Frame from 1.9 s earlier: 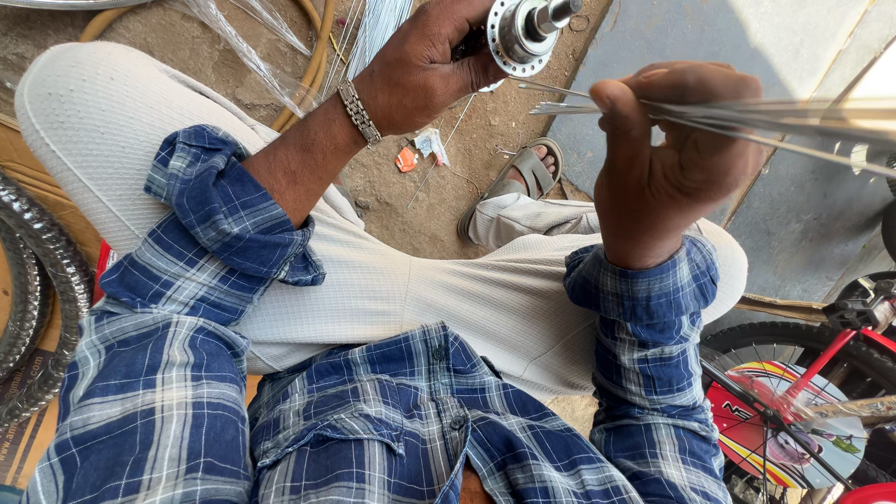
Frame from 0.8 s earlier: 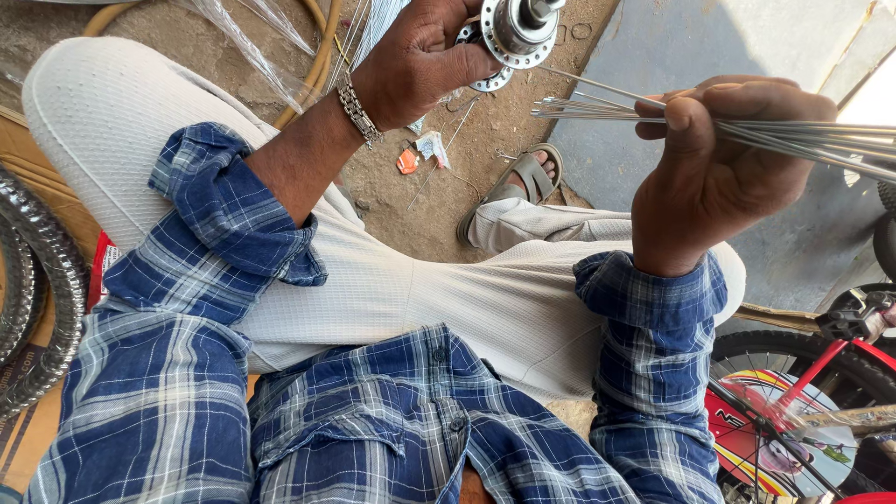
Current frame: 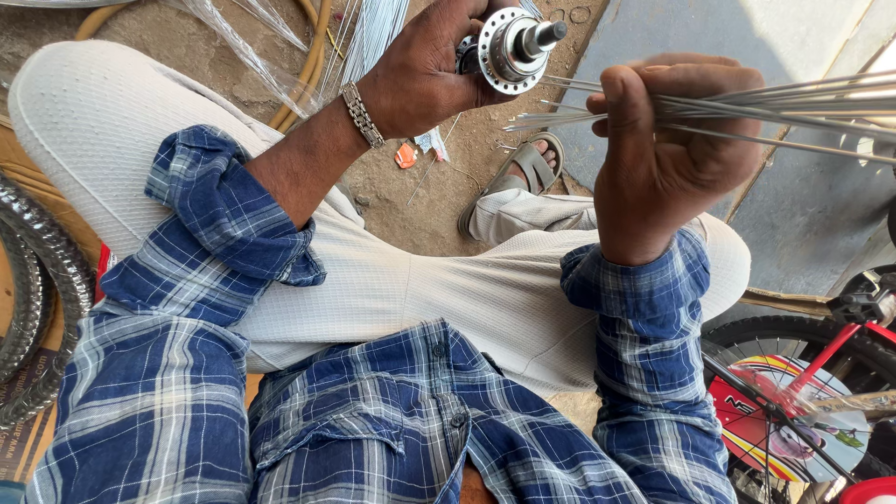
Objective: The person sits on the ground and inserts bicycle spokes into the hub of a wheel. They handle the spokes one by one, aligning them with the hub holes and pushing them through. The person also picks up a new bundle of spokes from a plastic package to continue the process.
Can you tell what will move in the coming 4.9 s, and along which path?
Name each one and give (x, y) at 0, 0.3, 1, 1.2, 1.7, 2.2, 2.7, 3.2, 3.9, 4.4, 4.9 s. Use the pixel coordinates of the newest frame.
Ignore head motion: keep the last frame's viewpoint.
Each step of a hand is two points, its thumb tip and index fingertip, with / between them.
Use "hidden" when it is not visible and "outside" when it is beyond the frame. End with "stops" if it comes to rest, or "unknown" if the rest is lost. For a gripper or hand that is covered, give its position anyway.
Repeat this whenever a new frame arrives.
silver bicycle wheel hub: (510, 50) (505, 42) (526, 58) (510, 28) (484, 18) (496, 13) (494, 19) (498, 23) (512, 42) (513, 34) (510, 34)
bundle of metal spokes: (700, 108) (708, 106) (679, 65) (620, 72) (571, 102) (739, 81) (730, 107) (724, 120) (730, 95) (720, 143) (722, 147)
left hand: (515, 97)/(518, 19) (506, 91)/(518, 28) (522, 105)/(535, 47) (505, 51)/(517, 31) (481, 9)/(498, 3) (497, 52)/(502, 21) (500, 61)/(511, 19) (500, 66)/(505, 22) (498, 80)/(529, 25) (501, 69)/(519, 18) (503, 67)/(517, 22)
right hand: (629, 67)/(663, 73) (639, 70)/(672, 73) (573, 57)/(610, 36) (550, 87)/(586, 46) (547, 144)/(535, 136) (735, 75)/(773, 37) (727, 109)/(794, 69) (703, 111)/(747, 81) (691, 78)/(718, 55) (670, 113)/(699, 93) (666, 112)/(690, 93)

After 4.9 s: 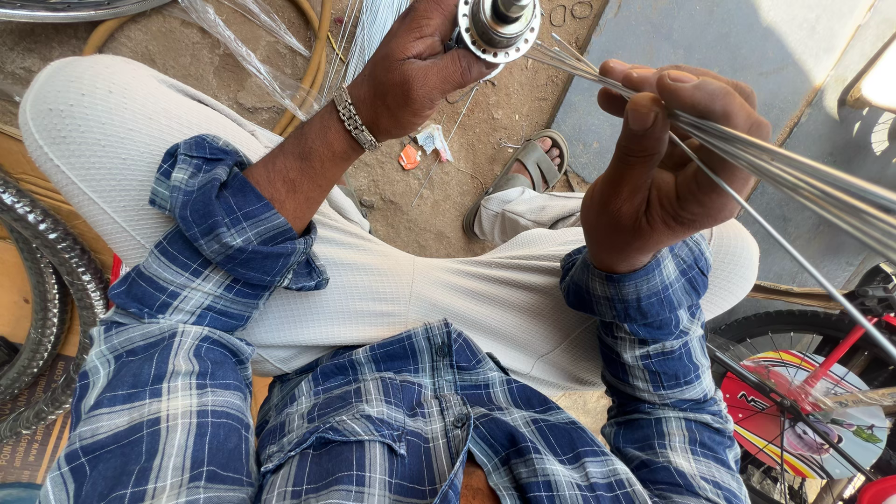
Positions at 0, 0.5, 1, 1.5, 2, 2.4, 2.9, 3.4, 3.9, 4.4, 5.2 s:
silver bicycle wheel hub: (497, 27) (500, 25) (497, 23) (505, 56) (468, 10) (486, 17) (468, 10) (490, 22) (488, 20) (488, 25) (488, 32)
bundle of metal spokes: (714, 136) (700, 159) (702, 133) (637, 32) (653, 70) (716, 68) (736, 61) (722, 89) (710, 132) (696, 93) (710, 92)
left hand: (492, 62)/(504, 14) (496, 62)/(508, 15) (488, 61)/(504, 11) (516, 98)/(526, 28) (470, 25)/outside (481, 48)/(493, 10) (470, 43)/(482, 14) (492, 57)/(484, 11) (487, 56)/(484, 5) (493, 60)/(489, 12) (497, 74)/(484, 19)
right hand: (654, 102)/(678, 82) (631, 116)/(654, 93) (636, 100)/(661, 80) (594, 35)/(597, 21) (606, 68)/(604, 62) (752, 77)/(798, 38) (791, 77)/(837, 32) (769, 107)/(817, 68) (712, 139)/(745, 99) (634, 71)/(654, 44) (774, 98)/(817, 69)

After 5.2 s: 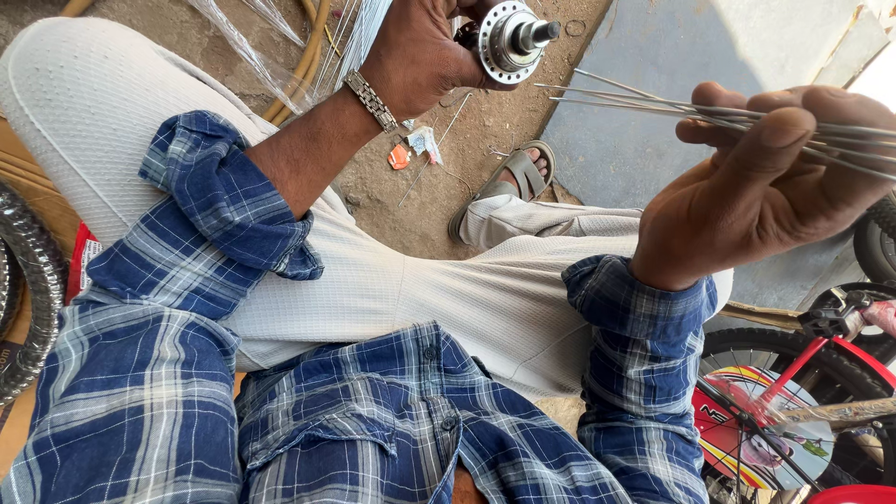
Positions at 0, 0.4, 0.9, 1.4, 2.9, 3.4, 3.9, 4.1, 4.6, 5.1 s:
silver bicycle wheel hub: (508, 42) (506, 49) (502, 86) (497, 53) (504, 91) (506, 92) (503, 88) (503, 92) (493, 107) (477, 125)
bundle of metal spokes: (728, 118) (722, 118) (635, 58) (602, 72) (699, 94) (741, 116) (724, 137) (720, 133) (773, 136) (557, 65)
left hand: (513, 83)/(505, 29) (514, 90)/(500, 31) (512, 129)/(503, 61) (526, 98)/(537, 36) (504, 112)/(547, 72) (510, 129)/(525, 75) (509, 149)/(516, 68) (512, 155)/(516, 72) (490, 150)/(503, 86) (458, 152)/(495, 118)
right hand: (789, 128)/(827, 105) (773, 128)/(823, 103) (607, 70)/(607, 57) (597, 86)/(613, 88) (654, 73)/(668, 62) (779, 113)/(774, 87) (830, 155)/(807, 119) (828, 149)/(805, 113) (705, 99)/(709, 112) (543, 85)/(556, 83)

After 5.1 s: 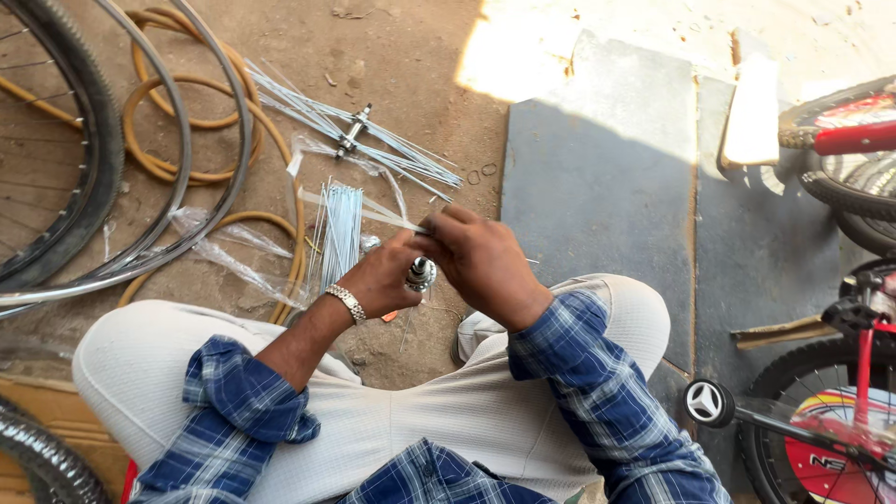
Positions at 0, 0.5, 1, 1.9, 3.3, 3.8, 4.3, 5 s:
silver bicycle wheel hub: (420, 273) (404, 237) (412, 234) (416, 239) (414, 253) (419, 253) (421, 263) (312, 212)
bundle of metal spokes: (420, 230) (509, 196) (559, 187) hidden hidden hidden hidden hidden
left hand: (415, 297)/(431, 263) (412, 257)/(409, 218) (419, 262)/(414, 218) (434, 265)/(420, 226) (428, 277)/(421, 238) (429, 277)/(422, 233) (427, 290)/(429, 239) (335, 235)/(299, 195)
right hand: (417, 243)/(427, 238) (514, 194)/(495, 195) (542, 195)/(540, 186) (491, 200)/(476, 183) (448, 237)/(448, 189) (440, 253)/(431, 237) (440, 256)/(441, 225) (416, 268)/(421, 261)

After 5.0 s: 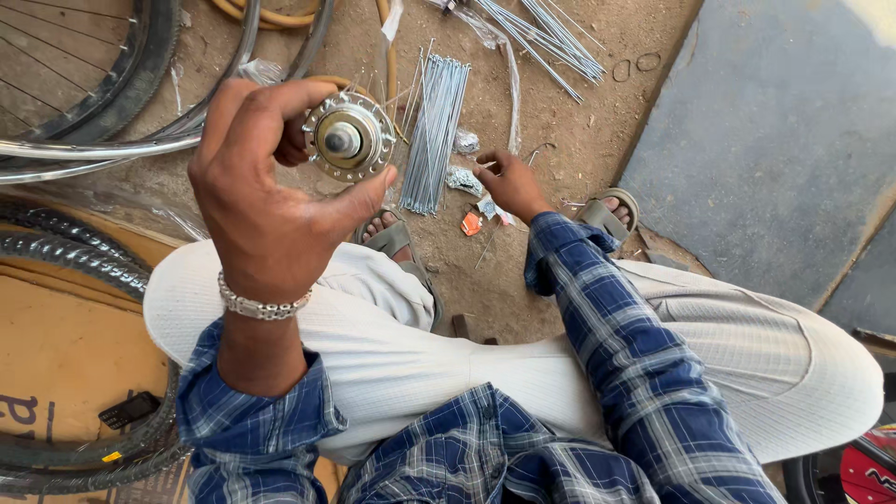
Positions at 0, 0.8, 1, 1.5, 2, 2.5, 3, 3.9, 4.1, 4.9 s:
silver bicycle wheel hub: (347, 137) (379, 154) (370, 146) (400, 146) (395, 182) (405, 172) (410, 175) (415, 182) (402, 179) (460, 241)
small bundle of metal spokes: (455, 136) (477, 115) (480, 120) (388, 305) (352, 491) (315, 496) (346, 482) outside hidden outside
left hand: (380, 172)/(328, 111) (415, 190)/(361, 115) (402, 172)/(353, 109) (426, 172)/(380, 116) (421, 183)/(377, 87) (434, 187)/(402, 131) (438, 177)/(428, 121) (439, 190)/(416, 153) (422, 195)/(400, 149) (462, 259)/(463, 225)
right hand: (478, 172)/(485, 161) (450, 159)/(452, 165) (466, 150)/(464, 153) (526, 145)/(517, 143) (558, 207)/(538, 210) (555, 231)/(531, 230) (555, 229)/(532, 229) (540, 218)/(528, 195) (534, 222)/(527, 171) (532, 213)/(534, 214)

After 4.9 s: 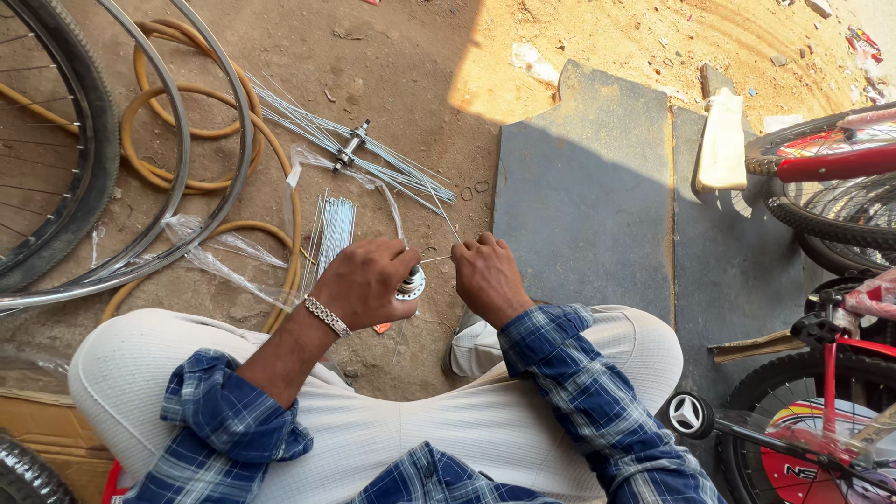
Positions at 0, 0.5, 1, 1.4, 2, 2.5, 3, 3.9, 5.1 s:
silver bicycle wheel hub: (409, 280) (400, 238) (376, 222) (379, 205) (378, 207) (382, 226) (391, 212) (410, 233) (420, 242)
small bundle of metal spokes: (451, 228) (480, 207) (489, 226) (490, 236) (496, 199) (494, 174) (558, 191) (515, 192) (465, 199)
left hand: (413, 296)/(409, 266) (419, 258)/(398, 168) (399, 239)/(365, 161) (399, 222)/(385, 175) (398, 226)/(381, 165) (386, 246)/(383, 207) (401, 235)/(389, 191) (419, 254)/(416, 210) (425, 265)/(421, 220)
right hand: (464, 261)/(466, 263) (482, 231)/(471, 232) (486, 222)/(478, 210) (476, 238)/(469, 215) (492, 216)/(499, 230) (502, 206)/(495, 215) (535, 199)/(530, 181) (475, 212)/(477, 189) (456, 208)/(453, 189)

